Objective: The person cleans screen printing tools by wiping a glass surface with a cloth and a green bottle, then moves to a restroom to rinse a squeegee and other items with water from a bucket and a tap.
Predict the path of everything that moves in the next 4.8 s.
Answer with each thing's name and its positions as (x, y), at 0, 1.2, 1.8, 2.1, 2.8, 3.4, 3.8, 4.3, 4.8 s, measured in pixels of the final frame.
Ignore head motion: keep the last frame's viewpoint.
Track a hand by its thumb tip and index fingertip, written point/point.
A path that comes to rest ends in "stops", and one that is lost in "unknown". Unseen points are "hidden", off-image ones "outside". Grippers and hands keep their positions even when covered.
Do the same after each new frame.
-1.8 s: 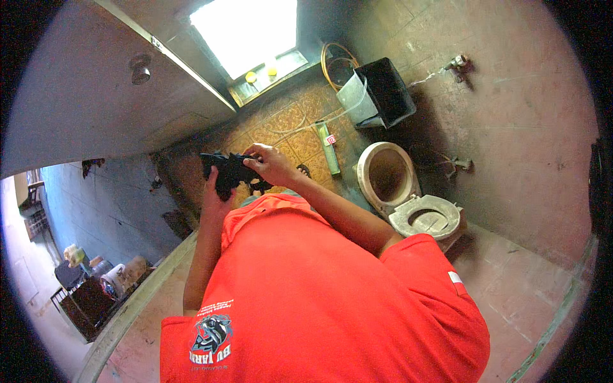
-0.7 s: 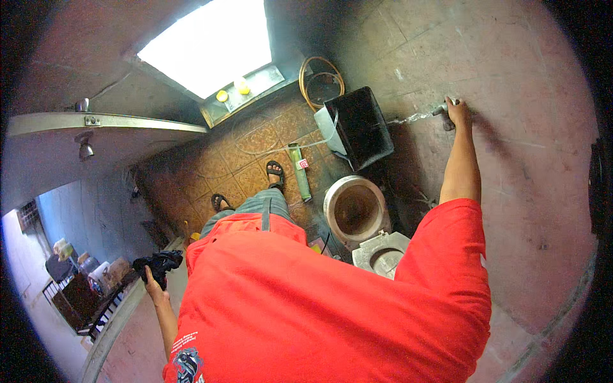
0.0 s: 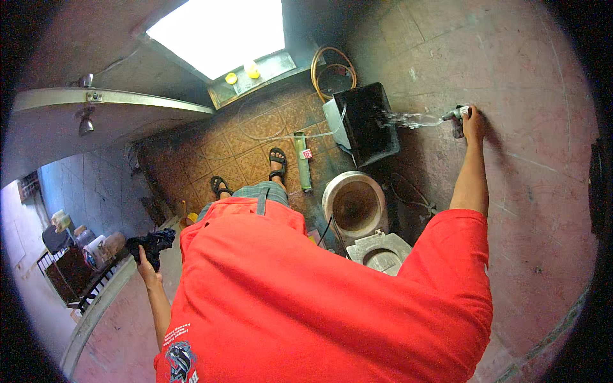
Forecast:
black cloth: (151, 246) (150, 195) (109, 213) (102, 216) (83, 226) (82, 251) (91, 253) (92, 236) (108, 210)
left hand: (139, 246)/(142, 244) (143, 202)/(149, 197) (108, 232)/(111, 224) (108, 235)/(108, 236) (81, 228)/(85, 228) (84, 258)/(90, 253) (95, 268)/(97, 259) (143, 248)/(147, 244) (177, 254)/(176, 249)
right hand: (463, 112)/(471, 105) (153, 198)/(156, 187) (107, 207)/(113, 196) (94, 206)/(100, 194) (80, 224)/(84, 222) (78, 254)/(81, 252) (88, 250)/(91, 248) (89, 239)/(92, 236) (99, 214)/(100, 212)

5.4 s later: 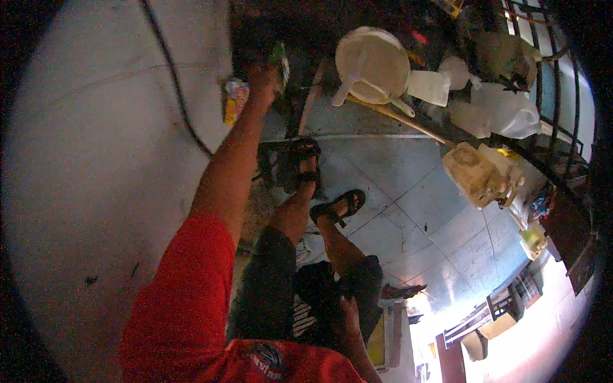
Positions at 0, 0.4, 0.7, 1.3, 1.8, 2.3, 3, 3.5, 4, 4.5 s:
black cloth: (319, 285) (358, 306) (344, 351) outside outside (120, 370) (68, 334) (44, 304) (36, 281) (41, 276)
green detergent pouch: (280, 65) (268, 195) (260, 315) outside (130, 362) (121, 369) (79, 341) (51, 308) (58, 265) (63, 237)
left hand: (275, 65)/(271, 63) (261, 198)/(258, 172) (257, 323)/(254, 307) outside (127, 362)/(128, 358) (120, 367)/(114, 365) (73, 336)/(71, 335) (50, 304)/(46, 301) (57, 265)/(58, 264) (64, 237)/(65, 239)
right hand: (343, 299)/(343, 292) (368, 323)/(370, 302) (351, 363)/(366, 340) outside outside (118, 371)/(114, 366) (67, 333)/(68, 333) (42, 303)/(43, 303) (33, 278)/(33, 279) (38, 278)/(33, 267)

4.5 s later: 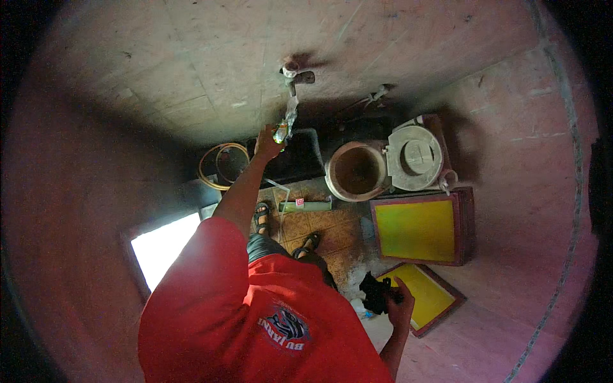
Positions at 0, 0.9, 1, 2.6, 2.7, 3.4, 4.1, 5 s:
black cloth: (377, 292) (389, 275) (388, 275) (389, 278) (389, 279) (407, 244) (415, 250) (315, 240)
green detergent pouch: (281, 133) (288, 123) (288, 123) (287, 124) (288, 125) (286, 144) (297, 239) (291, 245)
left hand: (284, 144)/(272, 127) (291, 132)/(279, 118) (291, 132)/(280, 118) (289, 133)/(279, 119) (291, 133)/(280, 120) (294, 143)/(285, 137) (306, 241)/(290, 236) (295, 244)/(290, 243)
right hand: (386, 298)/(396, 279) (394, 284)/(404, 267) (393, 285)/(404, 267) (393, 290)/(404, 273) (393, 291)/(404, 275) (415, 248)/(419, 237) (423, 238)/(417, 234) (312, 237)/(316, 230)

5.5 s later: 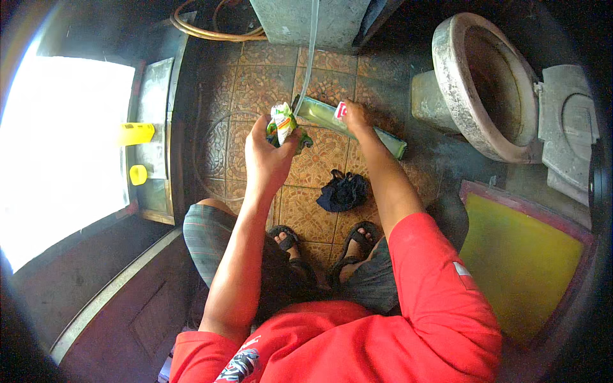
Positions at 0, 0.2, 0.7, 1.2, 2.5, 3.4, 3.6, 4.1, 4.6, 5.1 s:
green detergent pouch: (285, 126) (298, 122) (284, 142) stops
pink and white card: (341, 111) (365, 120) (377, 158) (371, 157) (356, 165) (348, 154) (351, 166) (355, 160) (350, 164) (350, 184)
left hand: (297, 132)/(284, 122) (302, 129)/(292, 121) (326, 173)/(293, 175) (347, 153)/(352, 158) (356, 146)/(353, 150) (346, 136)/(349, 141) (354, 150)/(352, 144) (348, 141)/(337, 140) (351, 159)/(348, 151) (356, 172)/(358, 170)
right hand: (342, 110)/(346, 95) (366, 118)/(367, 116) (379, 158)/(381, 156) (376, 157)/(380, 155) (357, 160)/(356, 158) (355, 156)/(348, 154) (380, 145)/(372, 144) (363, 143)/(376, 134) (376, 141)/(378, 148) (354, 147)/(358, 146)

